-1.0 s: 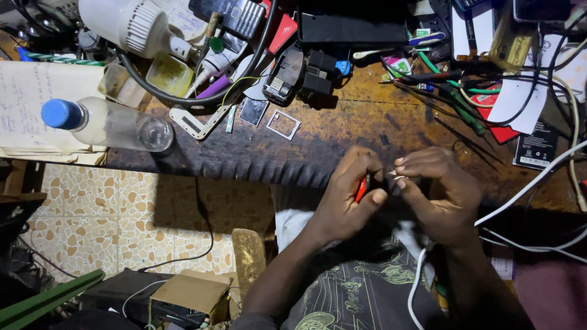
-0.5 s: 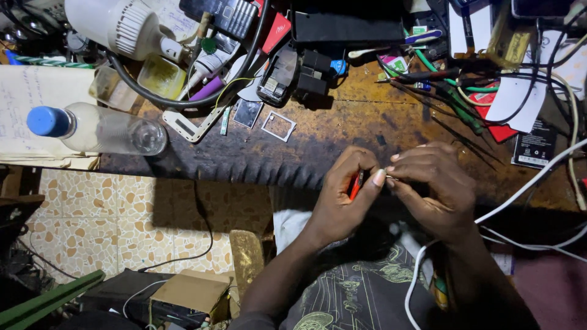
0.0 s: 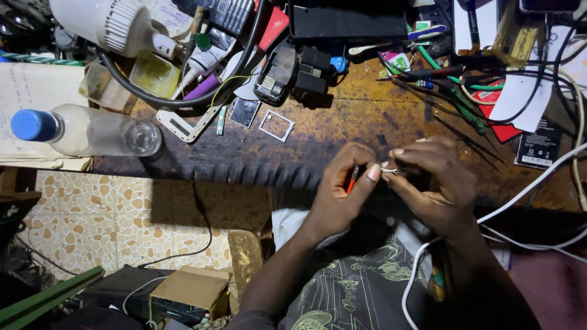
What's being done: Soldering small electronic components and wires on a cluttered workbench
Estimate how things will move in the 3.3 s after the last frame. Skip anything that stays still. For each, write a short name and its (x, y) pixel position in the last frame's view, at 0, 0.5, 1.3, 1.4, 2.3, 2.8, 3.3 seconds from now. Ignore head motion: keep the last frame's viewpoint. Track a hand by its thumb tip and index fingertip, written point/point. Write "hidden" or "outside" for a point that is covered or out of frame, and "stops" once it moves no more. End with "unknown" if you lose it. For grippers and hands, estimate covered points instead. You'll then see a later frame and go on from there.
red phone battery: (351, 182) (349, 173) (357, 157) (358, 155) (327, 114) (317, 118) (307, 122)
black cable with thin white wire ends: (390, 171) (389, 163) (385, 145) (389, 146) (380, 143) (375, 145) (373, 144)
left hand: (376, 169)/(374, 174) (378, 162)/(375, 159) (376, 148)/(370, 140) (374, 159)/(373, 139) (344, 131)/(343, 103) (346, 135)/(343, 116) (356, 157)/(358, 139)
right hand: (385, 170)/(397, 154) (386, 163)/(401, 145) (396, 142)/(408, 121) (398, 141)/(403, 126) (387, 149)/(387, 139) (380, 148)/(382, 144) (377, 150)/(381, 145)

